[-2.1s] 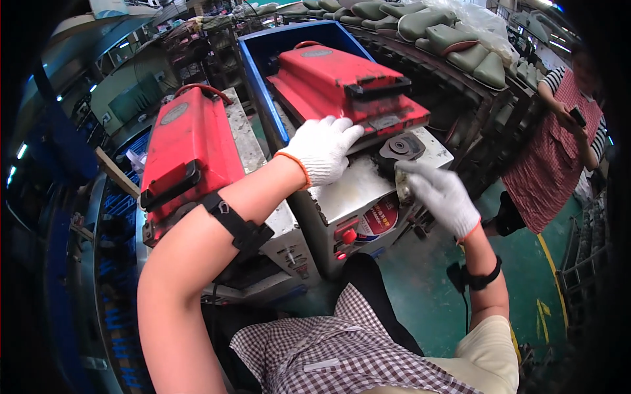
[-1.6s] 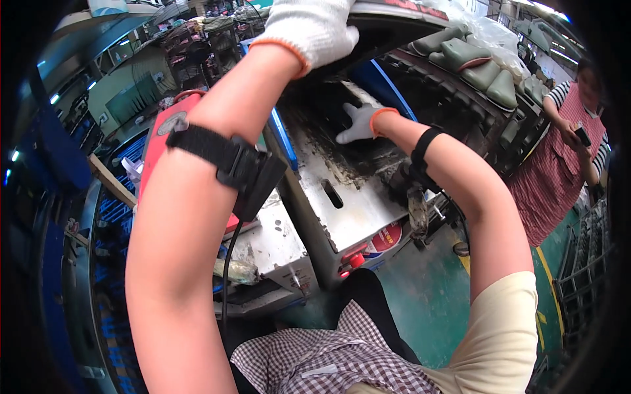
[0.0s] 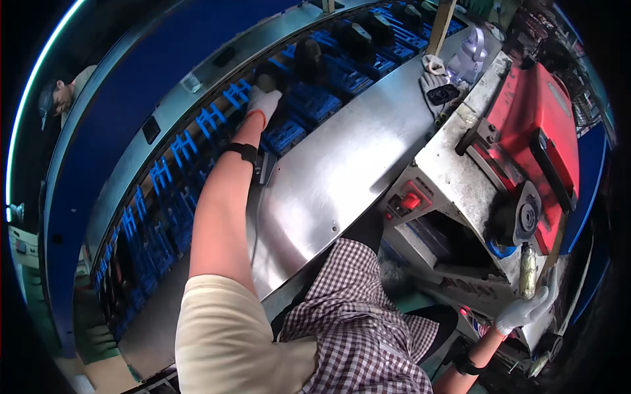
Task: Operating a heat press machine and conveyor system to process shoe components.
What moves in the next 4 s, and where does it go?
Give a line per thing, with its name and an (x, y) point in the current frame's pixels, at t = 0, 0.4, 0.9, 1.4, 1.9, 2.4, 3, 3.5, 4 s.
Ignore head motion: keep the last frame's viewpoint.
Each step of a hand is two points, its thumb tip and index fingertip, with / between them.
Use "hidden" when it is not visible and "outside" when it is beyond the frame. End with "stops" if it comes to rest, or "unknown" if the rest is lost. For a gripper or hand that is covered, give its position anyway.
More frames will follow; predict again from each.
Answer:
cam latch with taped handle: (525, 231) (525, 231) (525, 231) (525, 231) (525, 231) (525, 231) (525, 231) (525, 231) (517, 212)
black shoe on green last: (268, 81) (287, 84) stops
left hand: (278, 93)/(263, 92) (292, 204)/(290, 174) (280, 239)/(287, 212) (286, 247)/(286, 217) (287, 233)/(284, 222) (283, 233)/(283, 220) (276, 234)/(277, 208) (297, 211)/(297, 193) (524, 155)/(539, 126)

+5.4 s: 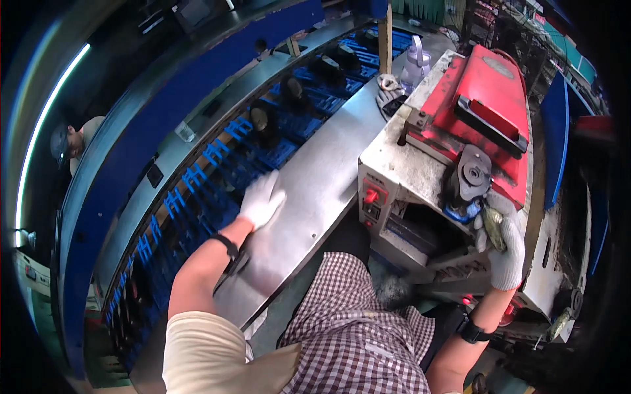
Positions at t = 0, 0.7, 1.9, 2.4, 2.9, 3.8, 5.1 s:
red press lid with black handle: (596, 133) (596, 133) (596, 133) (596, 133) (596, 133) (596, 133) (600, 226)
cam latch with taped handle: (478, 187) (480, 192) (484, 189) (491, 189) (480, 191) (503, 204) (503, 204)
black shoe on green last: hidden hidden (182, 189) (191, 186) (264, 196) (598, 235) hidden
left hand: (281, 188)/(275, 166) (282, 191)/(279, 174) (278, 187)/(275, 174) (192, 177)/(185, 195) (190, 182)/(195, 180) unknown
right hand: (511, 218)/(490, 195) (514, 215)/(494, 198) (519, 215)/(499, 196) (509, 221)/(507, 199) (510, 216)/(486, 200) (599, 236)/(603, 218) (544, 321)/(561, 307)

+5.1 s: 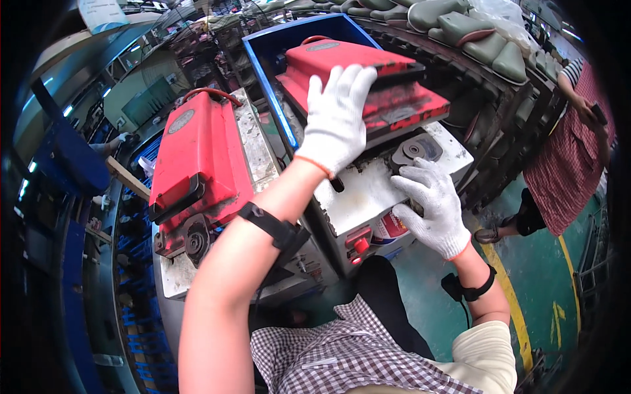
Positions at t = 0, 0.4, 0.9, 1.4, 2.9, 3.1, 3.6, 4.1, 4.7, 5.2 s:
red press lid with black handle: (355, 84) (357, 91) (340, 92) stops
red press lid with black handle: (197, 163) (197, 163) (197, 163) (195, 162) (114, 142) (114, 142) (114, 142) (114, 142) hidden hidden
cam latch with taped handle: (197, 241) (197, 241) (197, 241) (195, 258) (203, 258) stops
black shoe on green last: hidden hidden hidden hidden (164, 184) (130, 267) (138, 320) (132, 323) stops
left hand: (353, 113)/(371, 69) (362, 141)/(379, 107) (230, 175)/(228, 156) (193, 202)/(184, 202) (137, 245)/(151, 226) (119, 275)/(129, 253) (127, 309)/(127, 311) (162, 321)/(143, 320) (218, 368)/(204, 354) (222, 358)/(210, 344)
right hand: (403, 208)/(400, 181) (467, 145)/(464, 133) (296, 233)/(287, 211) (201, 283)/(196, 276) (172, 149)/(173, 164) (153, 265)/(153, 234) (274, 197)/(271, 172) (269, 218)/(262, 200) (261, 231)/(255, 216) (294, 207)/(293, 195)

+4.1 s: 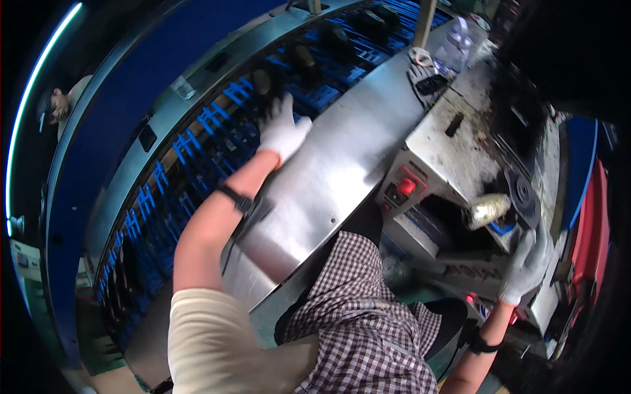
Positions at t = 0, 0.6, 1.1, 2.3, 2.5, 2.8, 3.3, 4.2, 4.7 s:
left hand: (305, 122)/(282, 96) (309, 229)/(317, 204) (327, 227)/(338, 205) (141, 265)/(126, 257) (156, 254)/(133, 252) (224, 255)/(207, 239) (229, 237)/(215, 226) (226, 235)/(219, 224) (234, 226)/(227, 212)
right hand: (530, 233)/(540, 218) (522, 232)/(530, 219) (530, 241)/(536, 234) (315, 223)/(309, 216) (321, 223)/(315, 216) (318, 215)/(311, 207) (298, 222)/(294, 216) (306, 230)/(301, 217) (304, 239)/(303, 224)

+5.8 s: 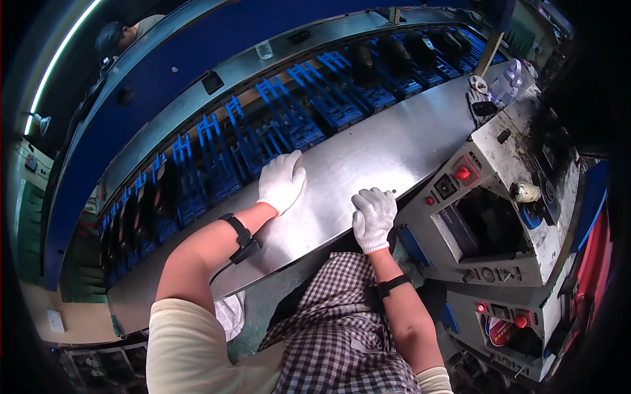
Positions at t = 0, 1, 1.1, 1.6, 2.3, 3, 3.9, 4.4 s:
red press lid with black handle: hidden hidden hidden (590, 113) (590, 113) (597, 119) (557, 154) (552, 146)
cam latch with taped handle: (537, 195) (537, 195) (537, 195) (537, 195) (537, 195) (537, 195) (545, 205) (550, 210)
black shoe on green last: hidden (221, 114) (221, 114) (258, 113) (559, 176) (560, 149) hidden hidden
left hand: (300, 169)/(297, 154) (283, 156)/(270, 141) (261, 139)/(240, 130) (243, 113)/(254, 111) (569, 95)/(546, 29) unknown
right hand: (357, 210)/(356, 197) (359, 210)/(358, 197) (359, 212)/(358, 198) (356, 217)/(359, 204) (593, 193)/(573, 164) (555, 139)/(561, 147) (542, 220)/(534, 204) (568, 348)/(569, 349)

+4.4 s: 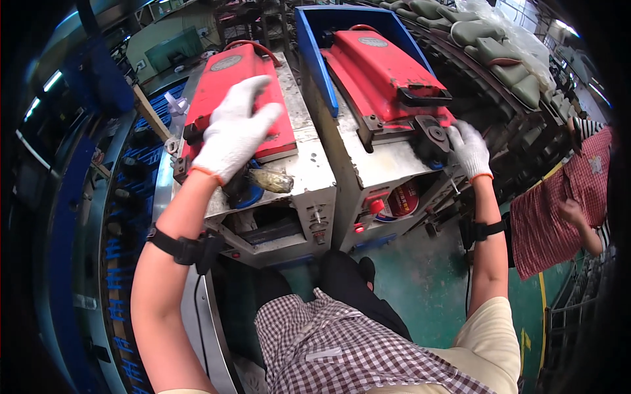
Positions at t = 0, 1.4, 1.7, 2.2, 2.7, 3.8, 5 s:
red press lid with black handle: (385, 79) (408, 9) (387, 18) (387, 18) (387, 18) hidden hidden
cam latch with taped handle: (439, 138) (429, 151) stops
black shoe on green last: hidden (411, 102) (383, 173) (314, 281) (312, 299) (297, 299) (295, 308)
left hand: (268, 108)/(259, 84) (371, 62)/(378, 20) (315, 144)/(307, 123) (283, 287)/(262, 240) (271, 285)/(259, 254) (271, 284)/(267, 263) (250, 289)/(265, 271)
right hand: (444, 123)/(448, 119) (430, 83)/(412, 90) (444, 206)/(410, 185) (364, 285)/(330, 271) (353, 296)/(325, 299) (322, 306)/(309, 291) (327, 324)/(310, 305)

